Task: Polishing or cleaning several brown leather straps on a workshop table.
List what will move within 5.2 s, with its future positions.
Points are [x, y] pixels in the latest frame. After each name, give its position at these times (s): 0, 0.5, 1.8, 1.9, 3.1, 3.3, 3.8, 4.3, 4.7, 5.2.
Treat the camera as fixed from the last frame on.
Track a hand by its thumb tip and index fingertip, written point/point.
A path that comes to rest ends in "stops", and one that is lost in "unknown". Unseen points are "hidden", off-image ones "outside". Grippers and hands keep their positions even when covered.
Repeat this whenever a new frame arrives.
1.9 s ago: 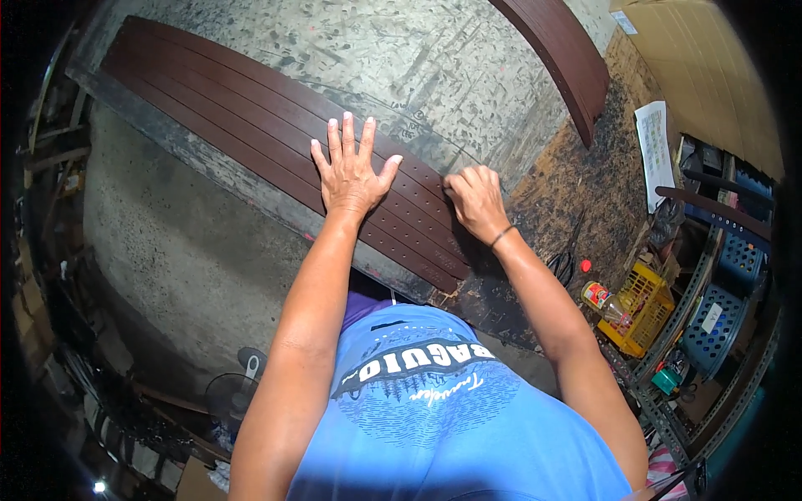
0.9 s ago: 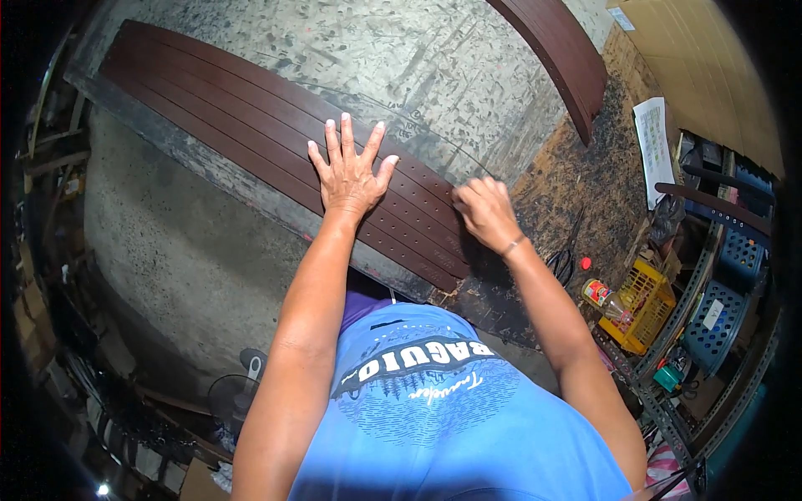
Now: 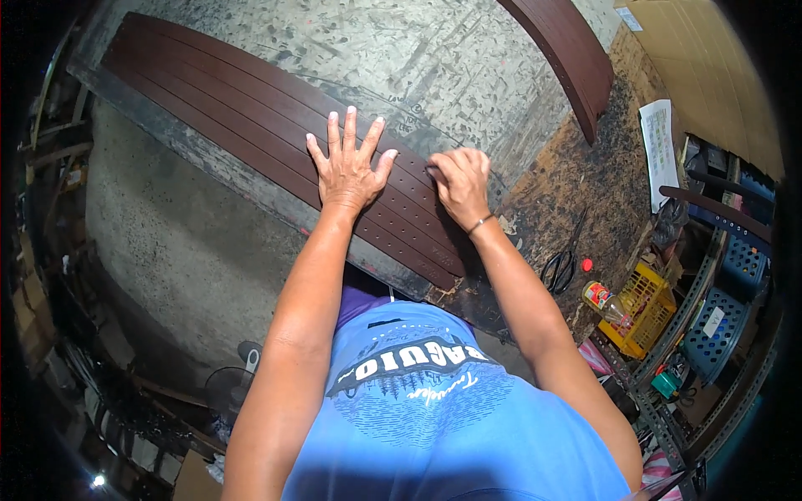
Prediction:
bunch of brown leather straps: hidden hidden hidden hidden [290, 133] [295, 141] [296, 139] [302, 141] [305, 140] [297, 126]
small dark polishing cloth: [431, 172] [436, 174] [426, 166] [437, 181] [547, 295] [532, 335] [470, 355] [495, 334] [512, 318] [530, 301]
right hand: [437, 175]/[438, 167] [436, 174]/[436, 163] [438, 173]/[435, 167] [442, 179]/[439, 173] [537, 287]/[541, 282] [522, 324]/[528, 320] [468, 343]/[474, 342] [434, 184]/[438, 182] [513, 269]/[516, 270] [525, 291]/[533, 289]

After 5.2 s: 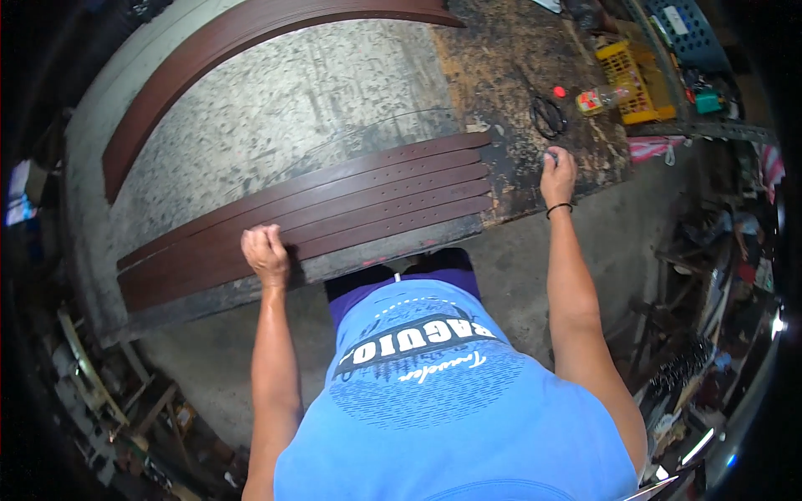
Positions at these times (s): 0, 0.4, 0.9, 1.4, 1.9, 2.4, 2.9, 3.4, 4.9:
bunch of brown leather straps: [307, 213] [307, 213] [280, 214] [267, 218] [258, 217] [263, 223] [270, 226] [269, 231] [257, 230]
small dark polishing cloth: [551, 155] [529, 144] stops
left hand: [276, 227]/[272, 234] [357, 323]/[362, 321] [306, 282]/[297, 272] [175, 273]/[158, 272] [254, 260]/[233, 233] [240, 250]/[224, 236] [242, 246]/[228, 234] [240, 246]/[238, 234] [240, 247]/[233, 242]
right hand: [548, 156]/[551, 149] [531, 152]/[541, 136] [442, 192]/[443, 178] [386, 227]/[392, 194] [395, 230]/[398, 196] [342, 229]/[339, 196] [345, 237]/[343, 204] [345, 237]/[341, 204] [246, 233]/[257, 227]

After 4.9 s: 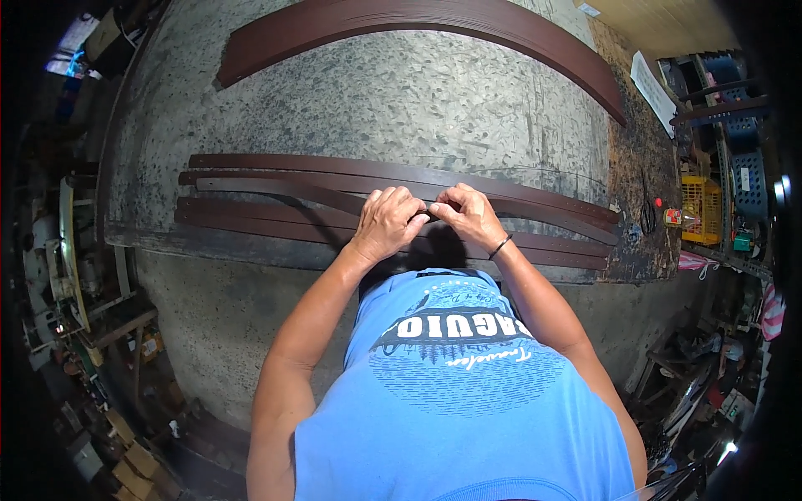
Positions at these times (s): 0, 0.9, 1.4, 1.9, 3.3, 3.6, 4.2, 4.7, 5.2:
bunch of brown leather straps: [407, 205] [409, 202] [410, 201] [408, 209] [460, 210] [461, 203] [454, 202] [428, 198] [384, 194]
left hand: [424, 219]/[417, 209] [424, 213]/[419, 203] [423, 207]/[418, 199] [405, 218]/[399, 207] [391, 240]/[384, 223] [390, 225]/[386, 209] [392, 218]/[385, 189] [402, 217]/[402, 179] [351, 207]/[332, 190]
right hand: [436, 207]/[441, 206] [439, 204]/[440, 201] [467, 176]/[470, 174] [484, 238]/[491, 246] [478, 255]/[493, 232] [482, 240]/[495, 227] [486, 232]/[505, 206] [499, 232]/[512, 192] [523, 216]/[534, 197]

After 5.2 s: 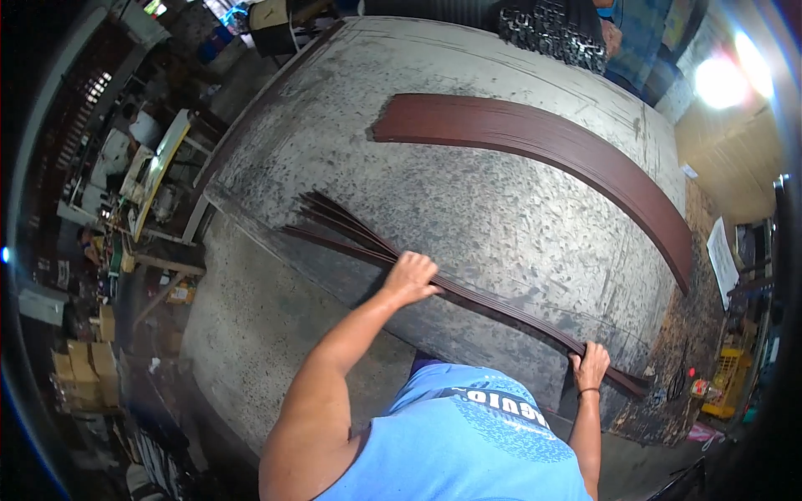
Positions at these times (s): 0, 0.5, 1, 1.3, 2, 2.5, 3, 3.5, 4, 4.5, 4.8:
bunch of brown leather straps: [470, 294] [467, 302] [482, 304] [478, 297] [457, 300] [541, 228] [577, 187] [573, 187] [540, 173] hidden hidden
left hand: [440, 293]/[431, 272] [402, 281]/[388, 263] [510, 333]/[510, 315] [509, 323]/[507, 306] [385, 277]/[374, 259] [443, 211]/[426, 199] [471, 160]/[468, 148] [468, 157]/[466, 146] [439, 158]/[429, 136] [529, 230]/[528, 203] [418, 272]/[399, 250]
right hand: [572, 356]/[587, 343] [565, 369]/[578, 358] [603, 396]/[628, 386] [593, 388]/[619, 377] [590, 378]/[599, 366] [641, 333]/[649, 325] [583, 338]/[602, 322] [635, 292]/[648, 283] [568, 322]/[586, 298] [568, 317]/[587, 295] [573, 311]/[592, 290]

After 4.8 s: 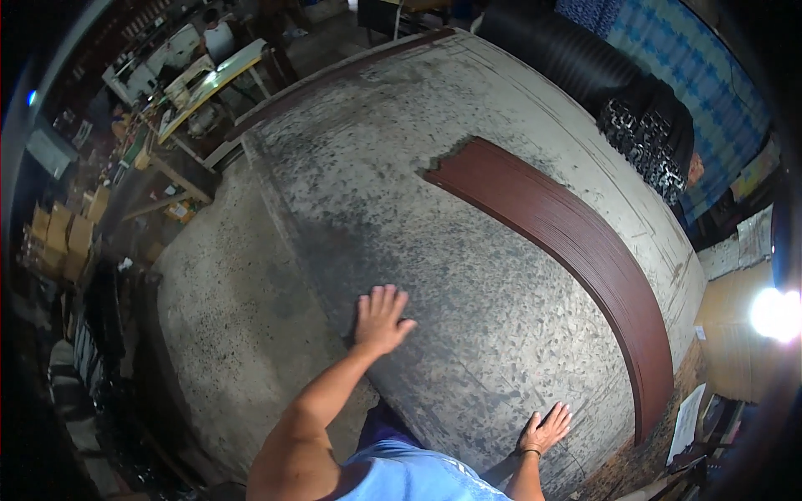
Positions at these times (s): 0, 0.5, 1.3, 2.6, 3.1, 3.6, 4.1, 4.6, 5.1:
bunch of brown leather straps: [328, 71] [328, 71] [328, 71] [328, 71] [328, 71] [328, 71] [329, 86] [340, 84] [331, 85]
left hand: [413, 325]/[404, 296] [363, 409]/[355, 398] [336, 438]/[330, 433] [270, 370]/[273, 369] [246, 337]/[245, 340] [225, 211]/[225, 213] [241, 153]/[238, 136] [245, 148]/[244, 133] [245, 149]/[245, 139]
right hand: [536, 415]/[561, 403] [549, 391]/[569, 382] [424, 392]/[445, 370] [392, 357]/[434, 348] [354, 232]/[377, 218] [299, 184]/[315, 169] [287, 181]/[306, 166] stops

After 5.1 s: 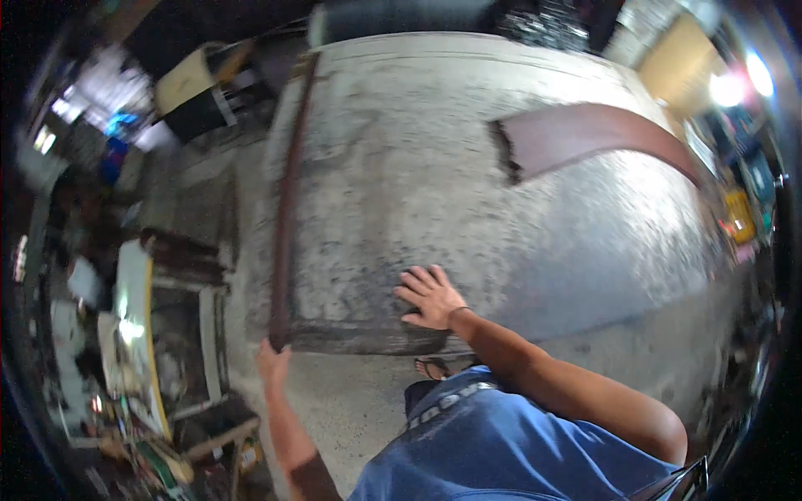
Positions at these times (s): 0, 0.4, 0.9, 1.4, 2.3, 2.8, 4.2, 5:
bunch of brown leather straps: [288, 194] [308, 200] [380, 237] [454, 279] [640, 326] [644, 284] [657, 266] [648, 268]
left hand: [288, 346]/[271, 337] [342, 348]/[327, 341] [470, 370]/[453, 354] [529, 364]/[528, 331] [566, 329]/[574, 313] [611, 293]/[588, 287] [608, 288]/[604, 265] [615, 270]/[611, 247]
right hand: [408, 317]/[400, 286] [408, 311]/[403, 282] [421, 305]/[427, 282] [555, 349]/[550, 316] [704, 339]/[707, 323] [701, 288]/[697, 281] [663, 292]/[668, 270] [662, 276]/[667, 255]

